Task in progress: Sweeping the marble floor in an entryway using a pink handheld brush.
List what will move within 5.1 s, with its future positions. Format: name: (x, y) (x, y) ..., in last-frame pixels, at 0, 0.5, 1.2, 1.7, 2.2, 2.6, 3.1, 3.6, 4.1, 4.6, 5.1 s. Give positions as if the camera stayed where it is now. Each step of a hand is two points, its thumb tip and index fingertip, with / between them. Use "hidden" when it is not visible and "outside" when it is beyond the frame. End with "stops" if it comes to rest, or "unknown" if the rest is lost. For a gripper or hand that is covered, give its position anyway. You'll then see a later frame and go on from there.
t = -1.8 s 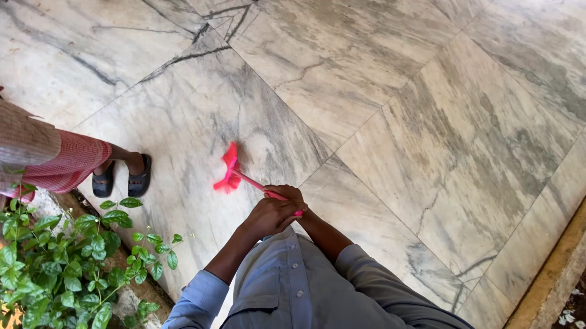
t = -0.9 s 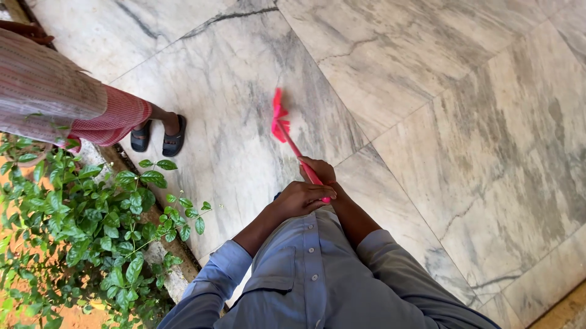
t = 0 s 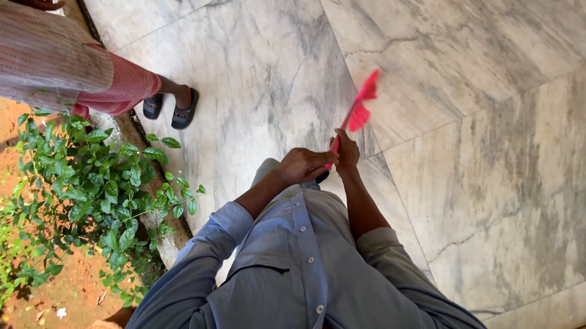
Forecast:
pink long-handled brush: (346, 122) (286, 81) (288, 41) outside outside outside outside outside outside outside outside
left hand: (328, 168)/(336, 159) (325, 140)/(331, 130) (250, 69)/(255, 54) (263, 53)/(262, 39) (249, 23)/(256, 6) (283, 8)/outside outside outside outside outside outside
right hand: (332, 137)/(336, 130) (302, 116)/(298, 105) (282, 73)/(283, 69) (247, 34)/(241, 26) (293, 29)/(291, 24) (273, 10)/(270, 9) outside outside outside outside outside

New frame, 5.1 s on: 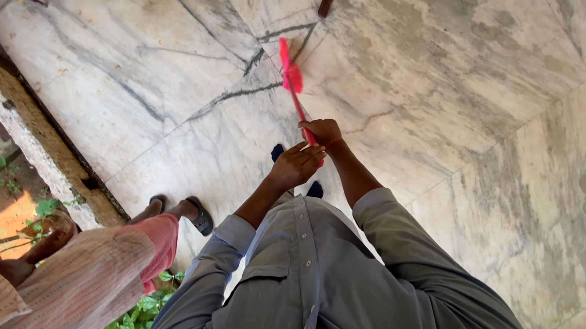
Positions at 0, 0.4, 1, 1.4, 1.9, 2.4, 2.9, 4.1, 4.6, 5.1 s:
pink long-handled brush: (298, 105) (304, 72) (353, 104) (331, 66) (391, 68) (407, 59) (406, 9) outside (487, 24) outside
left hand: (320, 164)/(324, 153) (295, 130)/(302, 120) (296, 103)/(302, 92) (331, 96)/(339, 85) (369, 90)/(381, 80) (385, 74)/(395, 64) (430, 55)/(445, 44) (458, 31)/(473, 21) (444, 13)/outside outside
right hand: (306, 131)/(301, 124) (297, 104)/(296, 100) (315, 114)/(320, 115) (326, 97)/(320, 93) (368, 96)/(363, 92) (384, 79)/(377, 73) (392, 59)/(389, 53) (428, 33)/(429, 29) (436, 46)/(436, 34) outside

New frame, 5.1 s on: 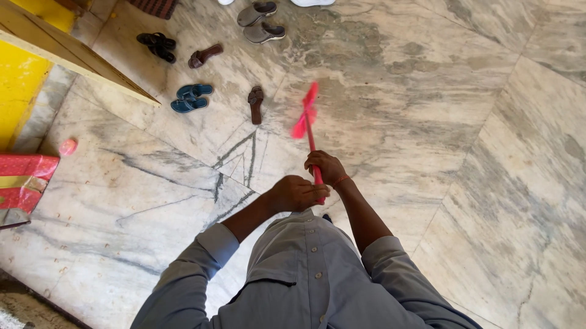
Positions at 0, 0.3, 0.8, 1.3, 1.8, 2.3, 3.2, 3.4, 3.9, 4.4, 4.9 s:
pink long-handled brush: (310, 138) (354, 142) (354, 125) (367, 101) (455, 122) (397, 83) (487, 82) (444, 61) (449, 26) (502, 18) outside
left hand: (320, 203)/(326, 193) (311, 169)/(316, 157) (336, 159)/(341, 145) (372, 155)/(381, 147) (386, 134)/(395, 119) (440, 153)/(451, 145) (457, 100)/(466, 88) (477, 99)/(487, 90) (448, 48)/(459, 38) (429, 16)/(438, 6) (520, 9)/outside
right hand: (310, 171)/(307, 169) (330, 155)/(326, 152) (338, 142)/(336, 141) (354, 130)/(351, 127) (402, 132)/(398, 131) (391, 128)/(387, 125) (436, 109)/(434, 107) (421, 95)/(419, 93) (419, 61)/(415, 55) (442, 42)/(440, 39) (448, 13)/(447, 6)

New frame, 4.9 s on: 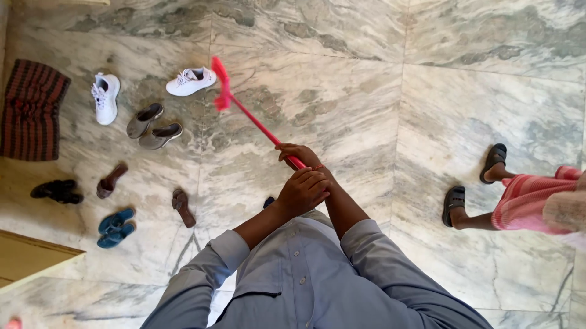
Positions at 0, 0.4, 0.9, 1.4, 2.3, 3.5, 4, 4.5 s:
pink long-handled brush: (259, 125) (331, 120) (372, 100) (252, 40) (354, 28) outside outside outside
left hand: (328, 191)/(329, 182) (331, 163)/(333, 155) (332, 126)/(341, 119) (310, 90)/(315, 81) (283, 48)/(287, 39) (320, 18)/(323, 12) outside outside
right hand: (286, 161)/(280, 160) (320, 144)/(317, 144) (343, 120)/(340, 121) (275, 83)/(271, 82) (317, 58)/(315, 57) (350, 24)/(348, 27) outside outside

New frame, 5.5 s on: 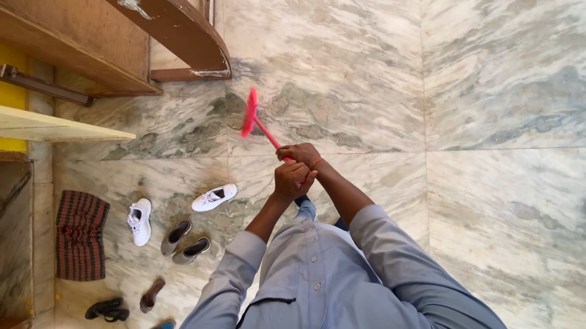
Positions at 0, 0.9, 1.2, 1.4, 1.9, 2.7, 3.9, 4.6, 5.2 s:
pink long-handled brush: (269, 136) (381, 57) (306, 40) (289, 55) (429, 49) (297, 23) (284, 3) outside outside
left hand: (317, 170)/(305, 175) (339, 128)/(329, 127) (333, 103)/(317, 108) (346, 97)/(334, 106) (406, 97)/(394, 104) (361, 67)/(349, 71) (325, 49)/(313, 57) (347, 15)/(337, 24) outside
right hand: (286, 157)/(282, 156) (339, 114)/(338, 115) (304, 96)/(306, 93) (305, 106)/(307, 104) (395, 99)/(395, 100) (317, 82)/(319, 78) (298, 67)/(298, 62) (328, 17)/outside (287, 24)/(281, 23)

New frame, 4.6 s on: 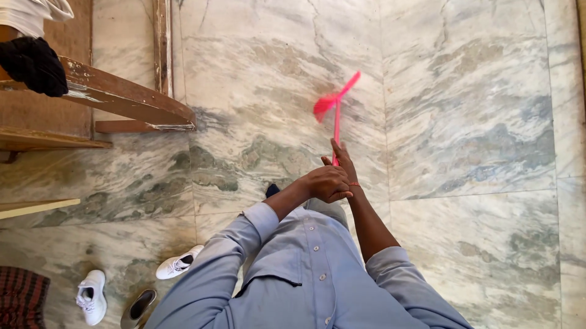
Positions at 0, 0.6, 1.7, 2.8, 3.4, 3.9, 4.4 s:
pink long-handled brush: (337, 125) (268, 116) (320, 72) (283, 17) (311, 43) outside (319, 16)
left hand: (352, 196)/(340, 194) (304, 149)/(300, 157) (327, 96)/(327, 101) (309, 58)/(303, 64) (342, 90)/(335, 97) (318, 41)/(312, 45) (336, 58)/(329, 66)
right hand: (323, 160)/(328, 142) (278, 152)/(271, 151) (347, 116)/(342, 112) (333, 61)/(332, 51) (350, 85)/(352, 86) (342, 37)/(345, 31) (358, 38)/(360, 34)

